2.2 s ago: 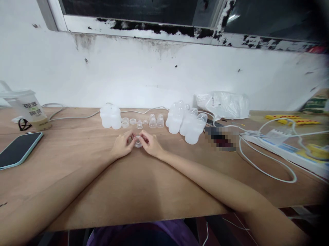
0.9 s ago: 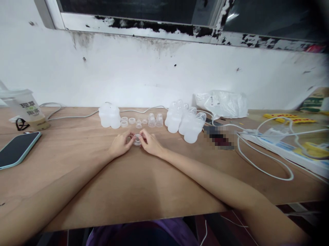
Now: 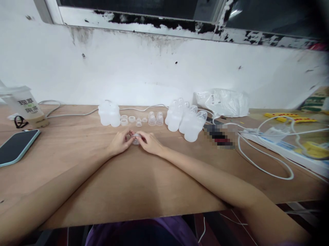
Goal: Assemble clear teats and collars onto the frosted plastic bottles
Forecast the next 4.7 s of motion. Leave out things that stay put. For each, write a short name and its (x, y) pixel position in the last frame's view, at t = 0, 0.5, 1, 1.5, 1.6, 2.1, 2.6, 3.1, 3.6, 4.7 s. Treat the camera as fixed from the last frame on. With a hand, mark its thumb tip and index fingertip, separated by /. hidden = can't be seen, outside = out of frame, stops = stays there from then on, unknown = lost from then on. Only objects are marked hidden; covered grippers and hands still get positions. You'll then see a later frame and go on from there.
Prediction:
clear collar with teat: (136, 139) (137, 140) (138, 139) (137, 138) (138, 139) (145, 133) (146, 133) (148, 129) (149, 128) (146, 135)
frosted plastic bottle: (115, 117) (115, 117) (115, 117) (115, 117) (115, 117) (115, 117) (116, 116) (130, 129) (133, 130) (132, 137)
left hand: (136, 137)/(135, 135) (137, 137)/(135, 136) (137, 137)/(135, 136) (136, 136)/(136, 135) (136, 138)/(135, 137) (119, 110)/(109, 102) (120, 116)/(112, 106) (136, 135)/(131, 128) (136, 138)/(135, 128) (132, 136)/(132, 138)
right hand: (138, 138)/(134, 136) (139, 137)/(138, 139) (140, 137)/(134, 134) (139, 137)/(134, 134) (139, 138)/(134, 135) (145, 135)/(143, 127) (150, 128)/(145, 127) (151, 128)/(151, 125) (151, 130)/(151, 123) (148, 139)/(145, 129)

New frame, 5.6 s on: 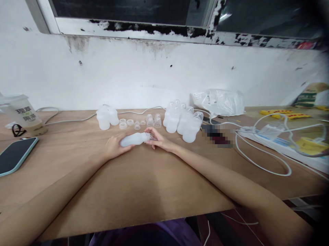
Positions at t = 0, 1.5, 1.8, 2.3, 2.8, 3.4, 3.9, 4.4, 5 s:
clear collar with teat: (147, 137) (147, 138) (146, 138) (146, 139) (147, 138) (135, 125) (138, 127) (138, 128) (141, 131)
frosted plastic bottle: (133, 140) (133, 141) (133, 141) (133, 141) (136, 140) (125, 130) (127, 132) (128, 133) (130, 136)
clear dome cap: (157, 123) (157, 123) (157, 123) (157, 123) (157, 123) (156, 123) (152, 139) (154, 130) (150, 130)
left hand: (134, 145)/(132, 135) (134, 146)/(133, 136) (134, 147)/(133, 136) (135, 146)/(133, 137) (135, 145)/(135, 135) (127, 134)/(123, 127) (129, 136)/(126, 128) (130, 137)/(127, 130) (131, 140)/(130, 132)
right hand: (147, 141)/(145, 132) (149, 133)/(147, 140) (147, 137)/(145, 139) (145, 140)/(145, 138) (145, 131)/(145, 139) (155, 125)/(158, 119) (151, 137)/(152, 137) (160, 128)/(154, 132) (154, 134)/(153, 127)

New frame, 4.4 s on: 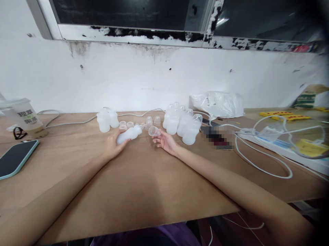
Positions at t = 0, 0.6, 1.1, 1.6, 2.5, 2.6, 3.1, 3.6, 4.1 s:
clear collar with teat: (138, 130) (141, 134) (145, 136) (144, 138) (149, 137) (151, 133) hidden hidden hidden
frosted plastic bottle: (128, 135) (130, 138) (132, 141) (131, 142) (137, 145) (141, 144) (177, 131) stops
clear dome cap: (154, 132) (150, 133) (150, 136) (150, 137) (153, 132) (155, 128) (182, 114) hidden hidden
left hand: (130, 139)/(127, 132) (131, 142)/(130, 134) (132, 144)/(130, 137) (131, 145)/(131, 139) (134, 141)/(139, 144) (138, 143)/(142, 141) (138, 142)/(140, 139) (139, 143)/(141, 138) (135, 160)/(139, 143)
right hand: (159, 130)/(154, 134) (154, 136)/(153, 130) (153, 140)/(150, 131) (152, 141)/(148, 131) (154, 137)/(148, 129) (155, 133)/(149, 125) (179, 119)/(183, 118) (180, 120)/(184, 115) (142, 154)/(138, 138)

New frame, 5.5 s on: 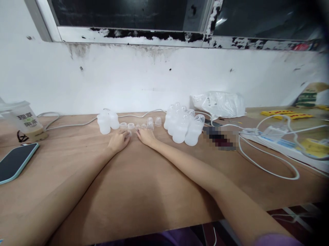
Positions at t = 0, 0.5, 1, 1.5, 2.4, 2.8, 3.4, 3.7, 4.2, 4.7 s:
clear screw collar: (126, 135) (133, 145) (132, 139) (132, 140) (138, 144) (139, 149) stops
clear silicone teat: (137, 131) (144, 146) (146, 138) (149, 136) (141, 144) (139, 147) stops
left hand: (130, 137)/(131, 133) (136, 148)/(136, 141) (134, 143)/(132, 136) (134, 144)/(133, 136) (141, 150)/(142, 138) (139, 146)/(139, 143) (138, 145)/(137, 144) (138, 148)/(138, 148) stops
right hand: (136, 132)/(138, 131) (144, 151)/(145, 146) (147, 140)/(144, 136) (149, 139)/(148, 131) (141, 143)/(140, 142) (141, 146)/(139, 145) (142, 147)/(140, 144) (143, 148)/(142, 146) (142, 150)/(141, 146) (143, 148)/(141, 145)

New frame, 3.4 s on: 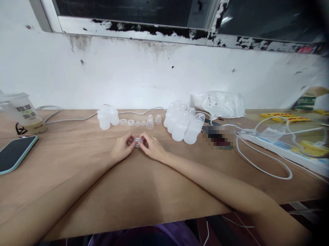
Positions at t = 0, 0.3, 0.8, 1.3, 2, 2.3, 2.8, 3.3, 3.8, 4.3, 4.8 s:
clear screw collar: (138, 143) (139, 144) (138, 144) (138, 143) (139, 142) (140, 141) (139, 143) (139, 143) (139, 145) (143, 140) (149, 138)
clear silicone teat: (138, 141) (139, 142) (138, 143) (138, 142) (139, 142) (140, 140) (139, 141) (139, 142) (139, 144) (144, 140) (149, 138)
left hand: (137, 142)/(136, 141) (138, 144)/(137, 144) (138, 146)/(135, 144) (138, 146)/(136, 144) (138, 145)/(137, 144) (139, 143)/(139, 140) (137, 142)/(137, 140) (136, 142)/(136, 141) (138, 143)/(136, 142) (117, 124)/(109, 115) (115, 128)/(109, 125)
right hand: (141, 143)/(140, 141) (143, 145)/(141, 143) (141, 147)/(140, 143) (143, 145)/(140, 142) (141, 146)/(141, 141) (142, 143)/(143, 140) (142, 142)/(142, 141) (141, 141)/(141, 141) (142, 142)/(140, 142) (144, 138)/(139, 135) (151, 133)/(147, 131)

